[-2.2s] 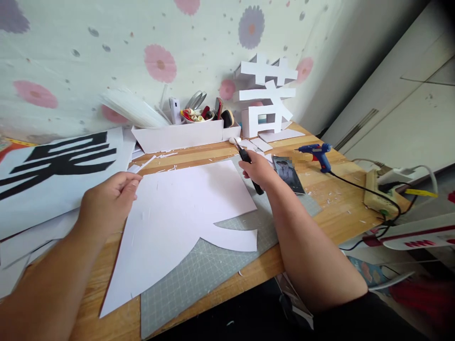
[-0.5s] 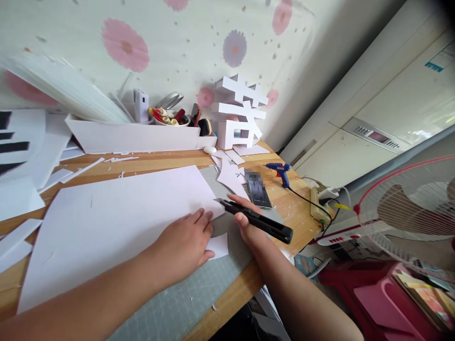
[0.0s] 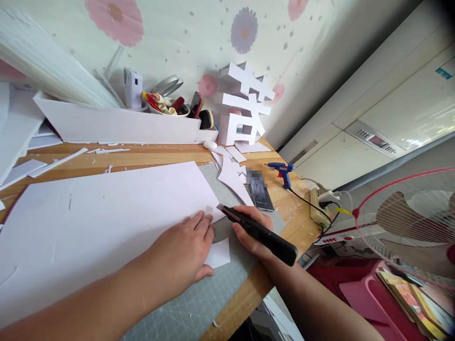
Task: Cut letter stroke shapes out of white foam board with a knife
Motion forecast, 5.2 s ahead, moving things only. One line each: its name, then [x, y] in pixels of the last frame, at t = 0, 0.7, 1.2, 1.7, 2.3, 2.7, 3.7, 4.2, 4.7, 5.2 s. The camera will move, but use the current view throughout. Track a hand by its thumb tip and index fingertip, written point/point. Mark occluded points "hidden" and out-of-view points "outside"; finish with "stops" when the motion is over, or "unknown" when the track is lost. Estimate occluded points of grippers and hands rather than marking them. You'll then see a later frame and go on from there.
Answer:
black utility knife: [257, 232] [253, 235] [251, 239] [251, 242] [256, 253] [257, 258] [275, 220] [286, 221] [252, 230] [206, 241]
large white foam board sheet: [110, 223] [110, 223] [110, 223] [110, 223] [110, 223] [110, 223] [112, 229] [155, 252] [156, 217] [148, 217]
left hand: [207, 268]/[212, 229] [209, 270]/[213, 231] [207, 271]/[212, 231] [205, 265]/[208, 237] [205, 266]/[209, 238] [203, 263]/[208, 237] [184, 273]/[201, 251] [194, 315]/[232, 313] [113, 279]/[131, 292] [133, 271]/[153, 258]
right hand: [233, 225]/[231, 212] [229, 225]/[227, 213] [228, 228]/[224, 215] [229, 231]/[225, 219] [234, 240]/[228, 228] [234, 246]/[229, 232] [257, 212]/[249, 207] [273, 210]/[264, 207] unknown

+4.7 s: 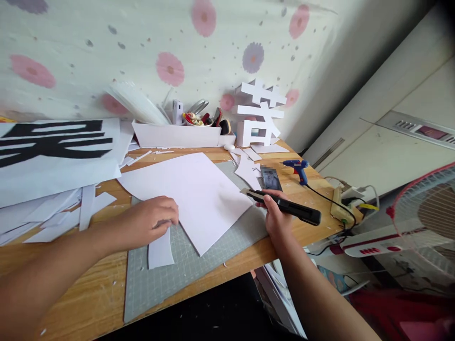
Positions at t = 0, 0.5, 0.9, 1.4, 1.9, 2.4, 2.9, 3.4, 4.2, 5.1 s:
black utility knife: [256, 203] [219, 205] [216, 210] [214, 212] [215, 218] [215, 222] [218, 230] [223, 238] [232, 252] [243, 268]
left hand: [165, 219]/[173, 231] [175, 219]/[186, 218] [174, 220]/[186, 216] [178, 219]/[184, 220] [180, 219]/[182, 219] [181, 215]/[185, 212] [182, 216]/[188, 209] [181, 216]/[188, 210] stops

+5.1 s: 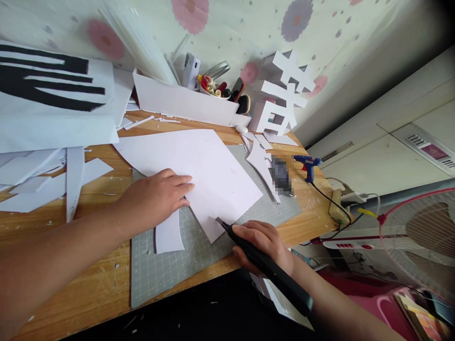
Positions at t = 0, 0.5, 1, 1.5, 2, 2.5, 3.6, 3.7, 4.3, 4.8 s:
black utility knife: [263, 262] [272, 273] [263, 209] [234, 196] [233, 195] [232, 198] [243, 224] [245, 228] [266, 262] [278, 252]
left hand: [188, 196]/[190, 191] [189, 196]/[188, 192] [191, 197]/[189, 193] [190, 196]/[189, 193] [189, 196]/[189, 194] [190, 197]/[189, 195] [189, 195]/[185, 198] [189, 195]/[184, 199] [190, 197]/[185, 195] [189, 197]/[188, 193]
right hand: [238, 244]/[231, 232] [244, 252]/[237, 239] [233, 205]/[230, 193] [209, 191]/[206, 182] [208, 191]/[206, 182] [206, 193]/[203, 184] [220, 215]/[212, 205] [221, 218]/[214, 209] [240, 247]/[230, 234] [245, 243]/[242, 230]

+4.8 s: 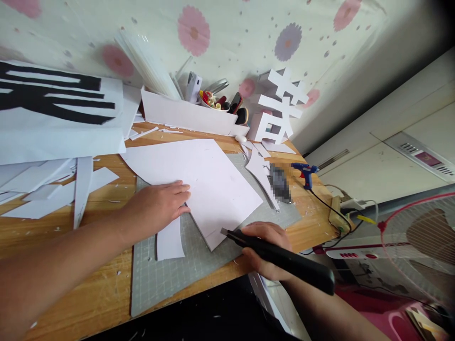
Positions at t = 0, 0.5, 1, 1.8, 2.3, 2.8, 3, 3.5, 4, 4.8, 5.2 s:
black utility knife: [277, 258] [236, 159] [228, 164] [228, 165] [229, 165] [230, 164] [231, 163] [232, 163] [249, 165] [238, 191] [237, 191]
left hand: [190, 204]/[189, 200] [181, 200]/[191, 197] [174, 201]/[190, 200] [176, 199]/[188, 200] [177, 198]/[189, 199] [178, 198]/[189, 198] [177, 199]/[189, 199] [175, 201]/[189, 199] [169, 205]/[193, 199] [173, 203]/[194, 199] [173, 203]/[195, 199]
right hand: [245, 249]/[241, 236] [217, 158]/[218, 153] [205, 167]/[215, 173] [202, 170]/[211, 177] [204, 170]/[213, 176] [206, 169]/[215, 175] [207, 169]/[216, 175] [208, 169]/[217, 175] [224, 166]/[229, 171] [212, 185]/[217, 182] [211, 187]/[215, 183]

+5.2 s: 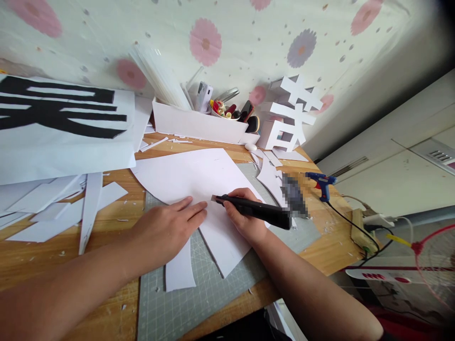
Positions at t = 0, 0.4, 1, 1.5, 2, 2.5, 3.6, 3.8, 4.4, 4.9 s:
black utility knife: [252, 208] [251, 223] [258, 234] [263, 241] [269, 251] [277, 261] [310, 305] [311, 303] [263, 209] [255, 213]
right hand: [224, 202]/[228, 199] [223, 213]/[228, 209] [229, 223]/[234, 220] [234, 228]/[237, 225] [239, 236]/[243, 235] [245, 247]/[249, 244] [268, 278]/[275, 279] [266, 276]/[272, 274] [232, 203]/[233, 194] [225, 205]/[225, 198]

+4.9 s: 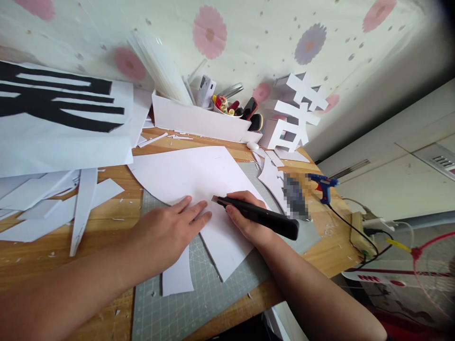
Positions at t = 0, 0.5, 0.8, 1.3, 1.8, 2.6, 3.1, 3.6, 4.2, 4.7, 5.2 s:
black utility knife: [257, 215] [254, 216] [261, 223] [300, 275] [310, 311] [318, 265] [281, 207] [277, 208] [275, 210] [276, 209] [279, 208]
left hand: [180, 224]/[208, 215] [179, 222]/[207, 214] [192, 222]/[207, 212] [197, 220]/[206, 213] [196, 219]/[205, 210] [191, 221]/[206, 213] [207, 250]/[218, 225] [215, 263]/[228, 227] [213, 264]/[228, 229] [212, 264]/[227, 232] [208, 264]/[225, 232]
right hand: [226, 206]/[225, 199] [225, 208]/[223, 202] [230, 218]/[228, 212] [259, 259]/[255, 255] [267, 280]/[263, 271] [284, 255]/[279, 233] [256, 208]/[260, 214] [247, 217]/[253, 217] [245, 224]/[252, 220] [248, 222]/[255, 219] [253, 220]/[260, 218]

